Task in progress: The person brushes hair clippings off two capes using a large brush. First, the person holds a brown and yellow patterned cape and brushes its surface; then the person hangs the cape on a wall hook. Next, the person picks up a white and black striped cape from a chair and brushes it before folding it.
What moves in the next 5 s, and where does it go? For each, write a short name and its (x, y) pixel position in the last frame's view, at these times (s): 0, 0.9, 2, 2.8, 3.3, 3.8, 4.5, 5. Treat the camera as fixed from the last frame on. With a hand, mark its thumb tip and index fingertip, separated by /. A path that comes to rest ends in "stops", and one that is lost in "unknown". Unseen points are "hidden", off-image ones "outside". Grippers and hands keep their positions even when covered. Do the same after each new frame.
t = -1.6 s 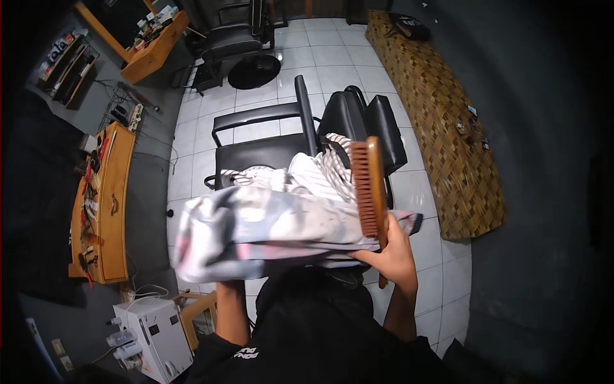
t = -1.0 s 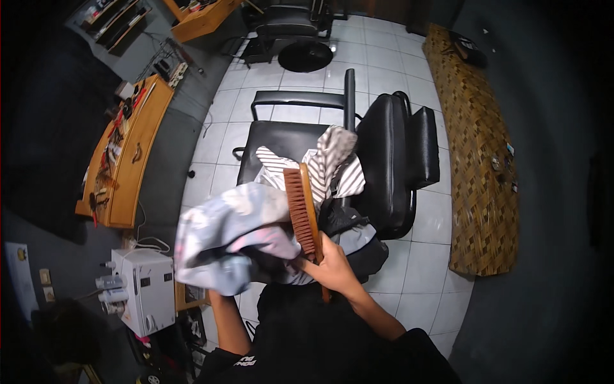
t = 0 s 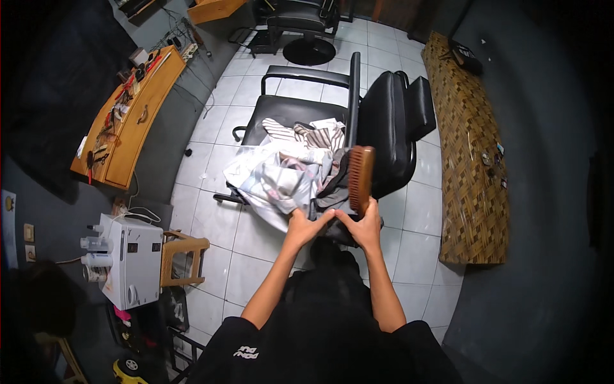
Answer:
wooden brush: (361, 180) (388, 235) (373, 334) (388, 376) outside outside outside outside
black cape with metal studs: (338, 206) (346, 233) (344, 368) outside outside outside outside outside
pale grey and pink patterned cape: (275, 180) (286, 159) stops
left hand: (328, 210)/(302, 208) (337, 274)/(339, 244) (340, 364)/(338, 348) (323, 376)/(327, 369) outside/(285, 382) outside outside outside
right hand: (339, 214)/(366, 199) (373, 267)/(378, 255) (339, 370)/(355, 344) (368, 382)/(364, 377) outside/(376, 381) outside outside outside

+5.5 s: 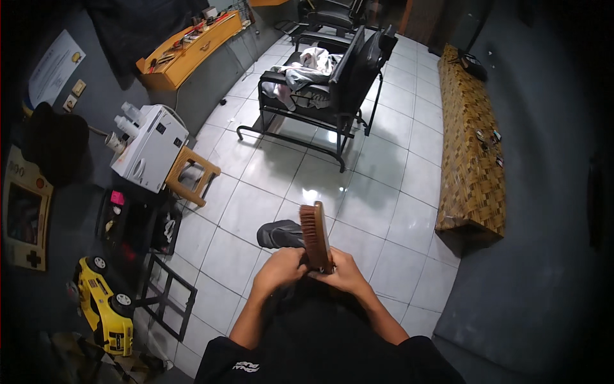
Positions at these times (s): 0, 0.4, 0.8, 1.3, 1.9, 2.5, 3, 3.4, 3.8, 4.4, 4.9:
wooden brush: (316, 238) (326, 218) (331, 225) (343, 216) (346, 254) (326, 236) (290, 234) (332, 249) (292, 231) (301, 229) (318, 240)
black cape with metal studs: (285, 237) (298, 251) (300, 253) (310, 233) (283, 229) (266, 242) (271, 256) (266, 274) (266, 259) (268, 264) (264, 268)
left hand: (307, 265)/(303, 257) (285, 237)/(279, 236) (303, 246)/(305, 251) (300, 226)/(300, 216) (237, 210)/(241, 199) (206, 238)/(205, 226) (243, 252)/(248, 257) (202, 271)/(199, 271) (248, 246)/(252, 243) (257, 241)/(254, 230) (236, 240)/(226, 228)
right hand: (315, 273)/(318, 250) (306, 249)/(310, 244) (313, 249)/(317, 246) (344, 243)/(341, 237) (348, 258)/(355, 263) (337, 250)/(344, 255) (325, 242)/(332, 256) (339, 253)/(349, 255) (313, 248)/(318, 254) (320, 257)/(313, 276) (335, 252)/(341, 263)

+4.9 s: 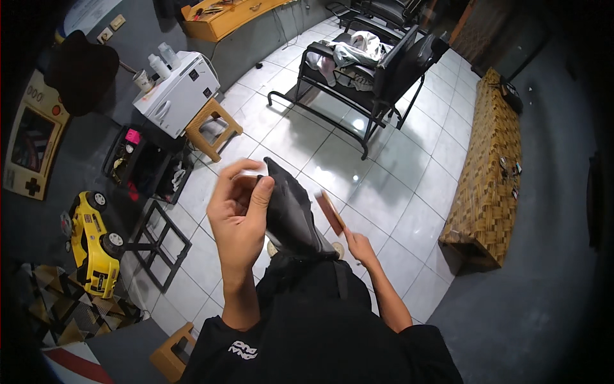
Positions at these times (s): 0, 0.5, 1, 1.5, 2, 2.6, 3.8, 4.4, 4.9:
wooden brush: (331, 215) (335, 237) (301, 203) (324, 206) (340, 244) (326, 194) (314, 191) (320, 205) (376, 163)
black cape with metal studs: (292, 217) (284, 214) (273, 211) (272, 205) (284, 199) (291, 199) (272, 194) (275, 199) (307, 205)
left hand: (268, 180)/(260, 165) (254, 187)/(254, 178) (266, 177)/(266, 165) (247, 169)/(249, 153) (257, 176)/(257, 156) (272, 191)/(277, 181) (250, 188)/(253, 172) (269, 187)/(275, 172) (297, 194)/(293, 196)
right hand: (346, 231)/(348, 244) (346, 244)/(354, 252) (328, 235)/(327, 251) (339, 231)/(337, 245) (348, 247)/(355, 255) (339, 223)/(338, 228) (323, 228)/(314, 239) (320, 232)/(327, 230) (326, 202)/(325, 199)

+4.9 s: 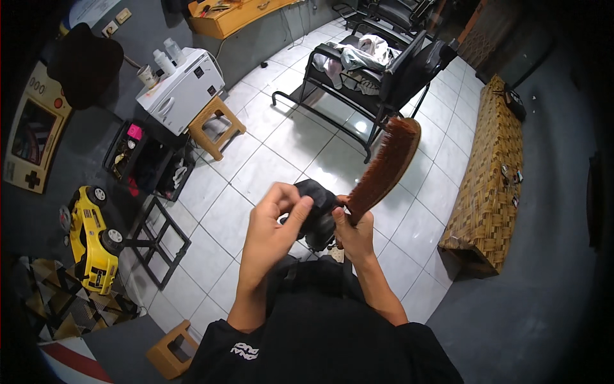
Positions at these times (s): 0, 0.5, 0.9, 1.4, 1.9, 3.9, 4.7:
wooden brush: (384, 171) (385, 162) (334, 213) (336, 185) (343, 233) (299, 203) (284, 203)
black cape with metal studs: (315, 211) (338, 215) (327, 206) (315, 197) (321, 221) (224, 188) (188, 156)
left hand: (306, 201)/(302, 203) (331, 203)/(332, 204) (313, 171)/(311, 163) (306, 198)/(295, 160) (302, 200)/(281, 165) (228, 184)/(204, 155) (186, 133)/(167, 118)
right hand: (333, 209)/(332, 205) (361, 205)/(362, 198) (344, 238)/(344, 242) (341, 225)/(331, 221) (352, 247)/(354, 252) (310, 214)/(310, 220) (293, 211)/(300, 216)

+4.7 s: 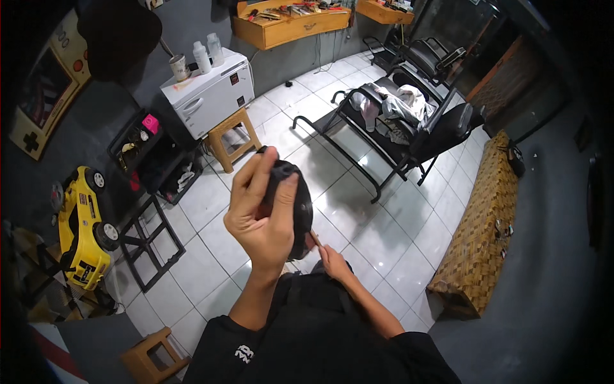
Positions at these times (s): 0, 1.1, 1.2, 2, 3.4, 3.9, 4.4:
wooden brush: (314, 240) (352, 184) (356, 185) (346, 189) (343, 178) (344, 219) (329, 221)
black cape with metal studs: (296, 209) (365, 187) (371, 188) (363, 191) (363, 175) (368, 179) (370, 184)
left hand: (293, 180)/(273, 154) (354, 152)/(361, 142) (358, 153)/(366, 144) (356, 151)/(346, 149) (331, 134)/(332, 138) (327, 138)/(329, 144) (337, 140)/(331, 145)
right hand: (323, 251)/(326, 255) (369, 219)/(359, 231) (371, 218)/(360, 228) (363, 227)/(351, 240) (355, 220)/(347, 223) (352, 233)/(352, 242) (342, 238)/(345, 239)

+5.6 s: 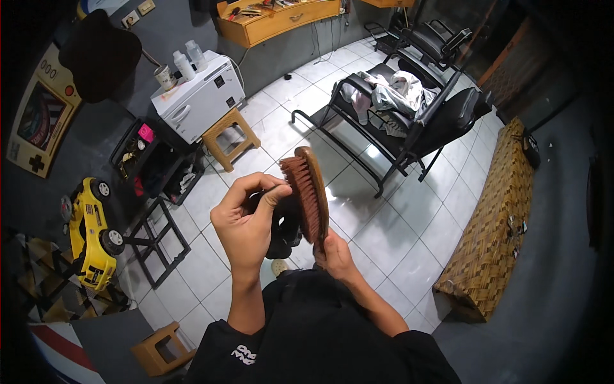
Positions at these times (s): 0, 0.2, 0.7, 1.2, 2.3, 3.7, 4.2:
wooden brush: (308, 199) (298, 206) (310, 201) (336, 250) (292, 193) (301, 211) (326, 241)
black cape with metal studs: (283, 226) (276, 224) (288, 234) (285, 226) (270, 226) (277, 228) (271, 215)
left hand: (282, 186)/(272, 182) (263, 189)/(249, 186) (288, 197)/(281, 193) (261, 185)/(243, 183) (263, 192)/(248, 187) (243, 182)/(239, 179) (188, 180)/(206, 189)
right hand: (325, 233)/(317, 245) (322, 234)/(321, 241) (331, 240)/(323, 253) (344, 253)/(349, 261) (321, 226)/(314, 243) (324, 235)/(323, 244) (335, 245)/(342, 250)

